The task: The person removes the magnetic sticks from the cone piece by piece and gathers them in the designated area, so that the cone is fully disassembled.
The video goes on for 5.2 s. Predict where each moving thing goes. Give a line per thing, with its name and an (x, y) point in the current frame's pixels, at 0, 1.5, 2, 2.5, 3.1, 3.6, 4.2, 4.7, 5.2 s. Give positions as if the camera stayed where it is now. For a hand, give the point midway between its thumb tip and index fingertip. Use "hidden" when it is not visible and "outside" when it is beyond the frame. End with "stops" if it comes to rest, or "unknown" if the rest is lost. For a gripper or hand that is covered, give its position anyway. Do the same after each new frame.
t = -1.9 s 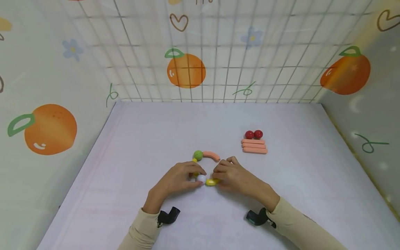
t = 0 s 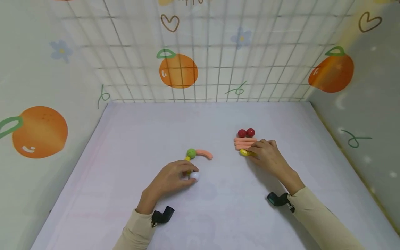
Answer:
white magnetic ball: (194, 176) (203, 173) (221, 162) (251, 136) (261, 129) (260, 132) stops
yellow curved magnetic stick: (187, 165) (194, 167) stops
left hand: (195, 177) (191, 165) (192, 166) (192, 165) (192, 165) (192, 165) (191, 163) (189, 149) (190, 155)
right hand: (247, 155) (203, 174) (220, 164) (250, 137) (260, 130) (259, 132) (259, 132) (239, 145) (208, 162)

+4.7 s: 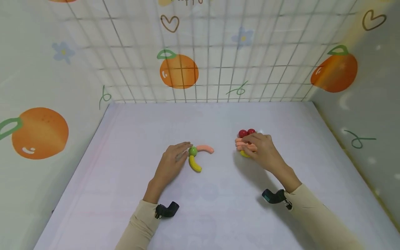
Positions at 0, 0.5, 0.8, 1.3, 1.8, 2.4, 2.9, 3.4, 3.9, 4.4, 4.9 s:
yellow curved magnetic stick: (194, 165) (196, 168) (200, 167) (201, 167) (210, 168) (244, 156) (249, 158) stops
green magnetic ball: (193, 151) (192, 155) (193, 157) (193, 157) (192, 156) (192, 156) (193, 156) (193, 156) (194, 159) (201, 164) (203, 163)
pink curved magnetic stick: (206, 148) (202, 149) (200, 147) (200, 147) (201, 147) (200, 147) (201, 147) (200, 146) (200, 148) (198, 151) (194, 158)
left hand: (189, 150) (191, 155) (192, 158) (192, 158) (192, 158) (192, 157) (192, 157) (192, 157) (193, 159) stops
right hand: (240, 145) (208, 163) (202, 167) (202, 169) (213, 170) (244, 159) (249, 161) (250, 161) (247, 162) (229, 169) (207, 164)

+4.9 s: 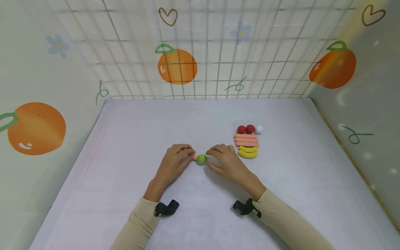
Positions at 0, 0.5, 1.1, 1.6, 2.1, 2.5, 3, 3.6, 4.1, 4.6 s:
green magnetic ball: (202, 159) (201, 160) (215, 147) (234, 127) (233, 126) (233, 127) stops
pink curved magnetic stick: (193, 154) (192, 154) (193, 156) (193, 156) (193, 155) (193, 155) (194, 155) (193, 154) (197, 155) (202, 155)
right hand: (206, 160) (201, 161) (214, 149) (233, 128) (231, 127) (231, 128) (231, 128) (210, 146) (201, 156) (208, 158)

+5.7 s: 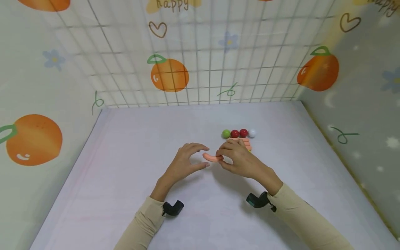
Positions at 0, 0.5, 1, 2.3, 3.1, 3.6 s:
pink curved magnetic stick: (212, 158) (218, 159) (222, 160) (236, 161) (242, 163) (245, 163)
left hand: (208, 158) (214, 158) (219, 159) (231, 160) (238, 161) (240, 162)
right hand: (218, 161) (223, 162) (228, 164) (240, 165) (247, 166) (249, 167)

